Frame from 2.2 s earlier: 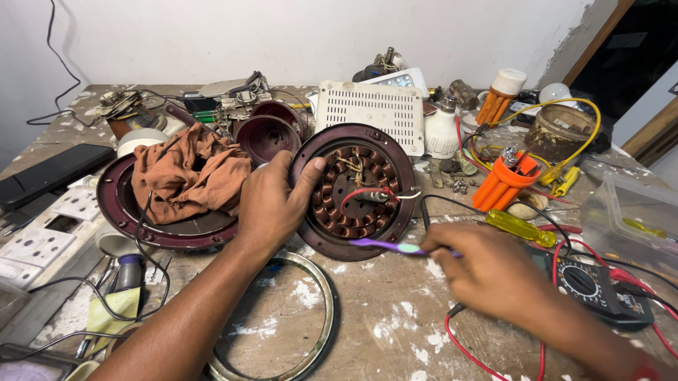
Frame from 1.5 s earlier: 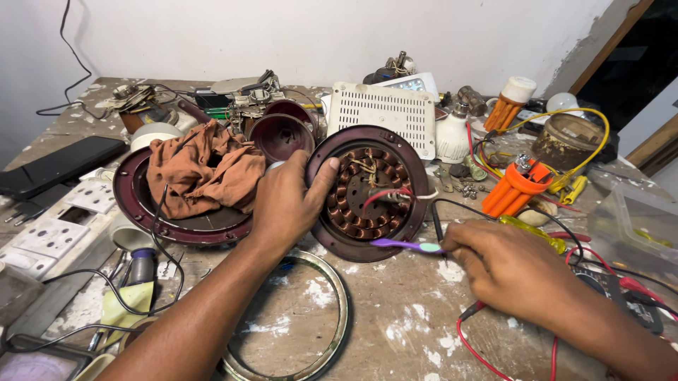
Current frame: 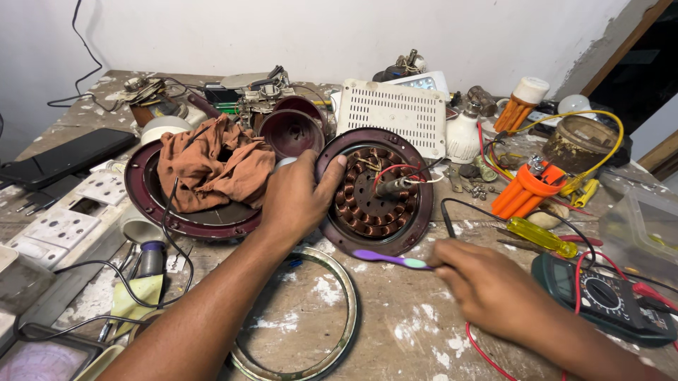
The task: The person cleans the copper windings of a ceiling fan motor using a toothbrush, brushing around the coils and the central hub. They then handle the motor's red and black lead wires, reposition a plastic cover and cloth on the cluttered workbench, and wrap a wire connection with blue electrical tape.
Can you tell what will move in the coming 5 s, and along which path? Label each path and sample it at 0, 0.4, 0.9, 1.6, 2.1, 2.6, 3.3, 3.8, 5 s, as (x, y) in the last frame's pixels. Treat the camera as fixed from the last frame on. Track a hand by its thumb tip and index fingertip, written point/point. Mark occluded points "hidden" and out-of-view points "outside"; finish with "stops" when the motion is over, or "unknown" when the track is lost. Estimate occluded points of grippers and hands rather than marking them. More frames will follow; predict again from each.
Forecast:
purple and green toothbrush: (409, 261) (388, 254) (492, 221) (439, 176) (462, 173) (505, 163) (501, 179) (497, 194) hidden
maroon fan motor with copper windings: (375, 195) (375, 195) (371, 197) (372, 203) (391, 227) (393, 226) (383, 222) stops
red, black and white motor lead wires: (404, 175) (404, 175) (404, 175) (406, 168) (414, 163) (389, 141) (394, 137) (380, 134) (383, 148)
left hand: (342, 160)/(317, 173) (342, 161)/(317, 172) (341, 162)/(318, 170) (347, 159)/(318, 158) (369, 168)/(329, 157) (378, 178)/(338, 170) (393, 162)/(394, 143) (387, 140)/(383, 130) (357, 141)/(360, 141)
right hand: (435, 273)/(436, 263) (418, 269)/(413, 251) (523, 243)/(521, 230) (396, 188)/(393, 175) (417, 191)/(410, 180) (502, 184)/(504, 185) (414, 169)/(413, 165) (401, 147)/(401, 137) (429, 148)/(421, 144)

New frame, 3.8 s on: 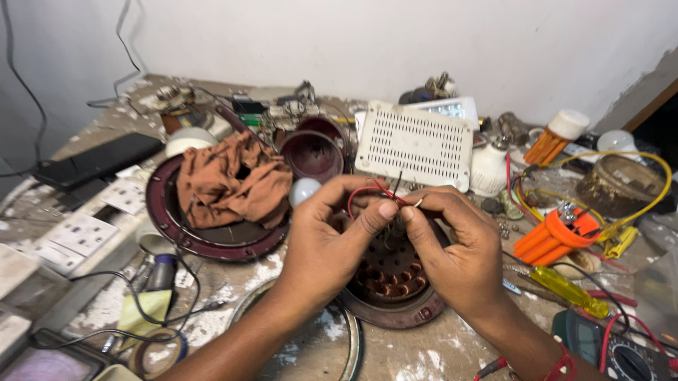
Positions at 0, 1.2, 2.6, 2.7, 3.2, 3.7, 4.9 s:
red, black and white motor lead wires: (386, 194) (388, 205) (402, 218) (404, 213) (398, 212) (399, 207) (389, 220)
left hand: (389, 209)/(388, 193) (358, 200)/(363, 197) (378, 244)/(380, 223) (369, 232)/(370, 215) (320, 198)/(323, 184) (337, 208)/(338, 176) (369, 249)/(364, 239)
right hand: (406, 213)/(407, 202) (438, 213)/(430, 206) (426, 229)/(428, 214) (435, 223)/(435, 212) (456, 216)/(452, 211) (446, 221)/(444, 214) (411, 245)/(413, 230)

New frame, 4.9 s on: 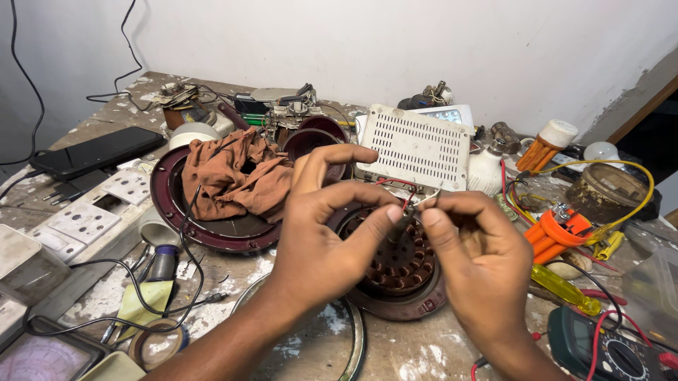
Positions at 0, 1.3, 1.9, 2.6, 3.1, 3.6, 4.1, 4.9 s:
left hand: (396, 215)/(390, 206) (365, 191)/(369, 196) (363, 191)/(368, 194) (357, 191)/(361, 196) (336, 179)/(360, 181) (349, 187)/(362, 173) (356, 206)/(364, 162) (318, 156)/(367, 177)
right hand: (432, 218)/(433, 205) (448, 207)/(438, 206) (451, 208)/(443, 205) (477, 215)/(464, 208) (473, 218)/(461, 208) (472, 220)/(460, 210) (472, 221)/(463, 210) (466, 224)/(457, 214)

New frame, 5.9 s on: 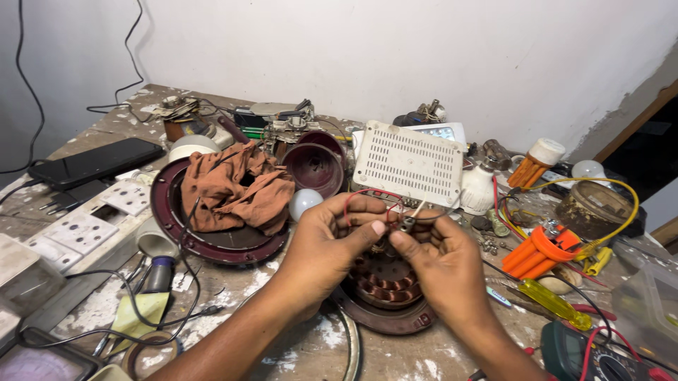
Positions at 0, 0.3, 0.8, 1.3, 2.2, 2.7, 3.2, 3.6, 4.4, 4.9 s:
red, black and white motor lead wires: (399, 203) (397, 213) (406, 226) (411, 227) (407, 226) (412, 228) (410, 228) (406, 229) (408, 237) (411, 233)
left hand: (380, 228)/(382, 211) (377, 232)/(380, 210) (380, 235)/(381, 215) (367, 239)/(382, 216) (379, 236)/(384, 217) (388, 242)/(394, 226) (382, 223)/(387, 229) (378, 221)/(386, 227) (388, 234)/(394, 221) (389, 239)/(391, 216)
right hand: (396, 237)/(400, 221) (400, 237)/(399, 219) (397, 240)/(391, 216) (385, 251)/(398, 204) (402, 252)/(393, 210) (410, 245)/(405, 211) (413, 243)/(400, 217) (407, 232)/(404, 204) (404, 235)/(402, 213) (434, 236)/(437, 221)

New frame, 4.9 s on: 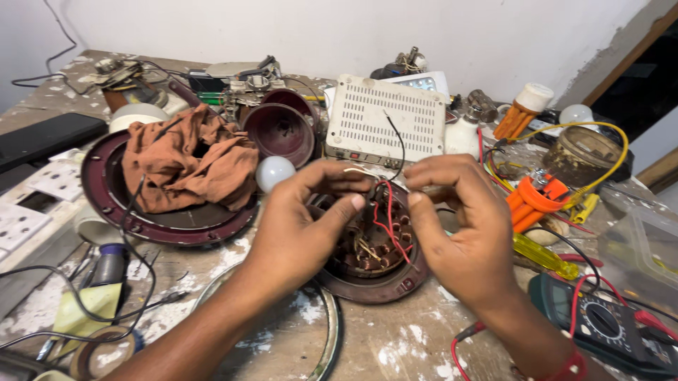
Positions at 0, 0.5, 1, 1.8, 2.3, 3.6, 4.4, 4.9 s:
maroon fan motor with copper windings: (373, 243) (364, 247) (373, 242) (344, 248) (345, 256) (356, 254) stops
red, black and white motor lead wires: (386, 194) (387, 195) (390, 194) (377, 193) (349, 221) (397, 166) (366, 154) (365, 147)
left hand: (361, 202)/(362, 177) (360, 206)/(372, 187) (367, 218)/(366, 174) (345, 207)/(341, 174) (344, 199)/(349, 178) (373, 188)/(370, 180) (360, 166)/(363, 179) (368, 178)/(369, 181)
right hand: (411, 195)/(413, 177) (392, 210)/(395, 172) (390, 215)/(409, 143) (392, 220)/(382, 192) (343, 218)/(356, 185) (369, 160)/(371, 151) (382, 183)/(382, 173) (385, 161)/(385, 157)

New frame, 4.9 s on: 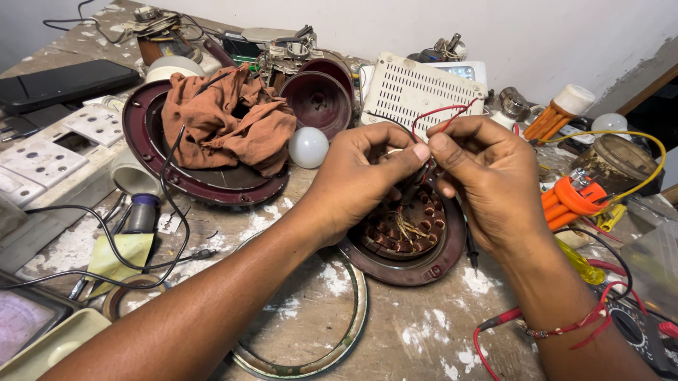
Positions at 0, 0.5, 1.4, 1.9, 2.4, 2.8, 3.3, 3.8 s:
maroon fan motor with copper windings: (403, 225) (403, 224) (394, 223) (390, 216) (394, 219) (388, 220) (387, 220) (392, 213)
red, black and white motor lead wires: (424, 122) (427, 123) (412, 105) (441, 128) (437, 142) (434, 154) (429, 159) (437, 148)
left hand: (424, 154)/(422, 158) (428, 159)/(429, 151) (410, 116)/(414, 141) (320, 20)/(336, 40) (434, 152)/(475, 136) (422, 161)/(430, 147) (418, 159)/(423, 148) (426, 155)/(427, 147)
right hand: (443, 138)/(441, 134) (441, 139)/(445, 140) (419, 154)/(420, 134) (441, 158)/(432, 154) (451, 161)/(435, 153) (440, 167)/(438, 160) (436, 169)/(437, 155) (449, 162)/(449, 139)

